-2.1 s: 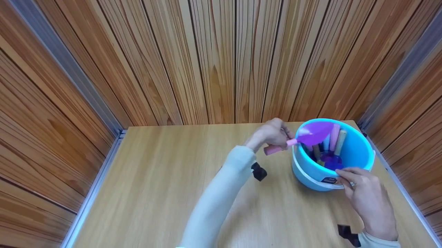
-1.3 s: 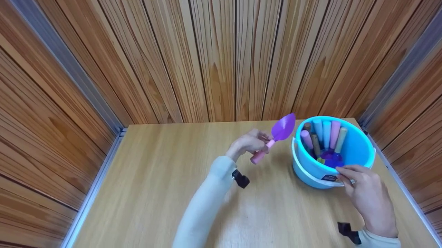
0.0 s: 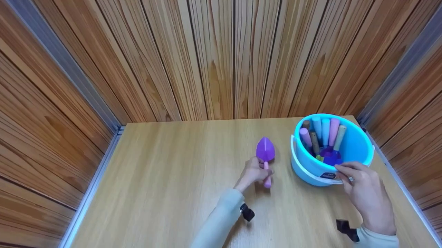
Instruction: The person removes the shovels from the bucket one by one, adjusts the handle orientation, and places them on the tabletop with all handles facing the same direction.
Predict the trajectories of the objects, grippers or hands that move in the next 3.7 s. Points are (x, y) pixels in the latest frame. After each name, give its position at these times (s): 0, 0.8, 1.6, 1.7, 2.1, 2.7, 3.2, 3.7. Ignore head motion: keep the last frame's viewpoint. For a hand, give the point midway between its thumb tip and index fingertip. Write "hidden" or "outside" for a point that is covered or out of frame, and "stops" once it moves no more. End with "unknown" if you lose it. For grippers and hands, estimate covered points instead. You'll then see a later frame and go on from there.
purple pointed shovel with pink handle: (266, 160) (265, 179) (266, 182) (266, 182) (263, 174) stops
left hand: (272, 169) (273, 174) (274, 179) (274, 180) (272, 164) (286, 129) (318, 131) (329, 146)

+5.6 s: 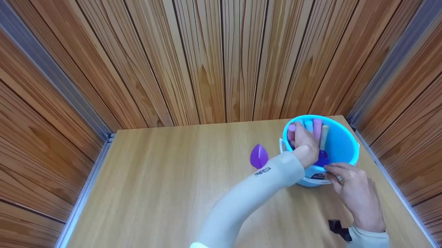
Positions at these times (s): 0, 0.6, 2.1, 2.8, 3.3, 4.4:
purple square shovel with pink handle: (292, 132) (286, 138) (246, 142) (238, 160) (235, 164) (235, 167)
left hand: (303, 150) (294, 147) (253, 149) (246, 166) (244, 171) (248, 175)
right hand: (327, 172) (328, 174) (328, 171) (328, 172) (330, 172) (335, 180)

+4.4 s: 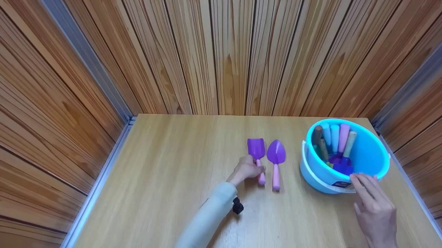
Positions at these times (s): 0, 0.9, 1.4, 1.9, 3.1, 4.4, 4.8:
left hand: (265, 170) (263, 154) (295, 129) (335, 139) unknown

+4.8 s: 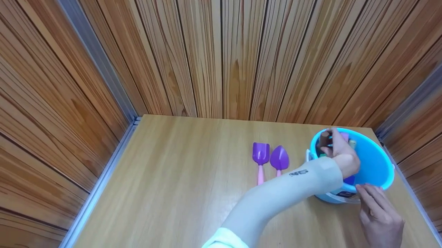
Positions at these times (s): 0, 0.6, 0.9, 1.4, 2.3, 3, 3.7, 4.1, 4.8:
green shovel with brown handle: hidden (327, 143) (318, 139) (292, 140) (251, 153) (244, 162) (244, 164) (247, 161) (247, 161)

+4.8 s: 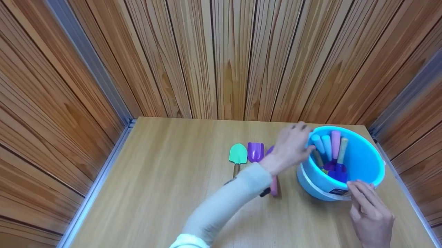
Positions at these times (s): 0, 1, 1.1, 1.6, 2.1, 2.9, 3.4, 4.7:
left hand: (317, 140) (355, 160) (355, 162) (343, 168) (341, 170) (337, 169) (336, 162) unknown

